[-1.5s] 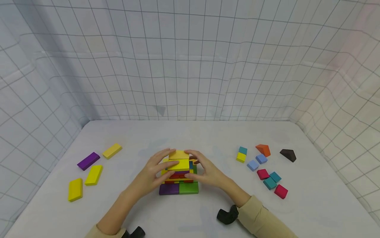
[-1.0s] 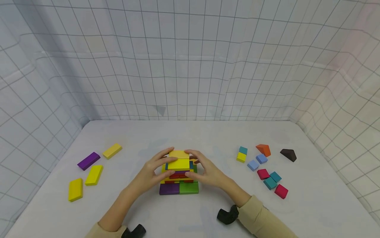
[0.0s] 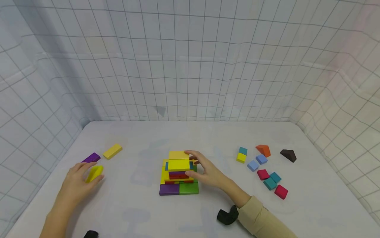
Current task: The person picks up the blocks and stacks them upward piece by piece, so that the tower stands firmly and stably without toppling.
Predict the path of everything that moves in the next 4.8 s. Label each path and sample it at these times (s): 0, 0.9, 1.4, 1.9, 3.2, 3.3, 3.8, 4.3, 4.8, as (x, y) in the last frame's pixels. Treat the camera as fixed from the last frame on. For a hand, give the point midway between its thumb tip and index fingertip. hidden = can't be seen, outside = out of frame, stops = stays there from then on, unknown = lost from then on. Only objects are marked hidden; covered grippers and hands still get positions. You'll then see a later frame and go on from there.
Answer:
bright yellow flat rectangular block: (95, 174) (144, 152) (176, 152) stops
pale yellow flat rectangular block: (113, 151) (113, 151) (113, 151) (113, 151) (113, 151) (113, 151) (143, 146) (171, 161) (177, 164)
left hand: (97, 170) (132, 156) (163, 154) (167, 155) (107, 152) (106, 153) (133, 150) (161, 165) (168, 167)

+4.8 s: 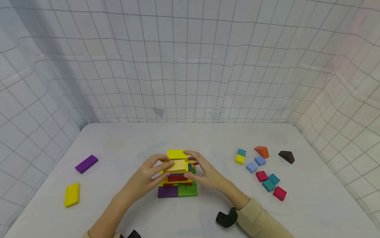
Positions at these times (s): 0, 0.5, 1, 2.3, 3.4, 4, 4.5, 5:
small yellow square block: (240, 159) (240, 159) (240, 159) (239, 159) (177, 151) (172, 152) stops
left hand: (166, 169) (169, 167) (165, 160) stops

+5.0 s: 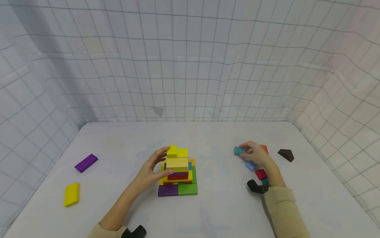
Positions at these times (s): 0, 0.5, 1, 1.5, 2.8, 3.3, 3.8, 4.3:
small teal square block: (239, 151) (200, 144) (184, 150) stops
small light blue square block: (250, 166) (250, 166) (250, 166) (250, 166) (250, 166) (247, 163) (195, 154) (174, 161)
right hand: (233, 151) (196, 146) (180, 151) (178, 152) (242, 159) (240, 163) (190, 156) (169, 164)

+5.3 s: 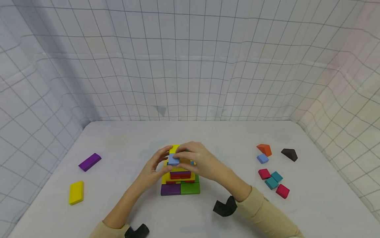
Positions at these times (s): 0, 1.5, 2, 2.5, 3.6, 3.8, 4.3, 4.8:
small light blue square block: (262, 159) (254, 153) (196, 159) (188, 161) stops
right hand: (170, 163) (248, 153) (193, 162) (184, 164) (183, 161) (183, 161) (223, 153) (255, 173)

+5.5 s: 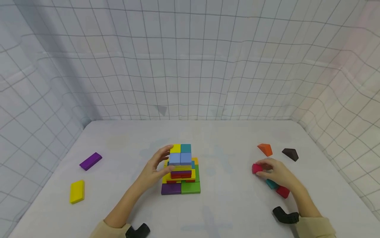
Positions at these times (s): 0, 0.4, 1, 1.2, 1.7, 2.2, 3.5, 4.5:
small red square block: (257, 169) (221, 149) (180, 145) (177, 146) stops
small teal square block: (271, 184) (271, 184) (271, 184) (271, 184) (271, 184) (271, 184) (266, 179) (195, 144)
right hand: (249, 168) (214, 151) (173, 146) (170, 147) (168, 148) (195, 143) (259, 180) (190, 147)

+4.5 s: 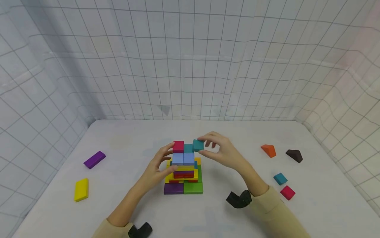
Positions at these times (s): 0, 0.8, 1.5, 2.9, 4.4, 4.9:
small teal square block: (198, 145) (189, 146) stops
small teal-blue square block: (280, 178) (280, 178) (280, 178) (261, 162) (178, 155) (178, 155)
right hand: (193, 147) (183, 147) (188, 145) (256, 164) (173, 157) (173, 158)

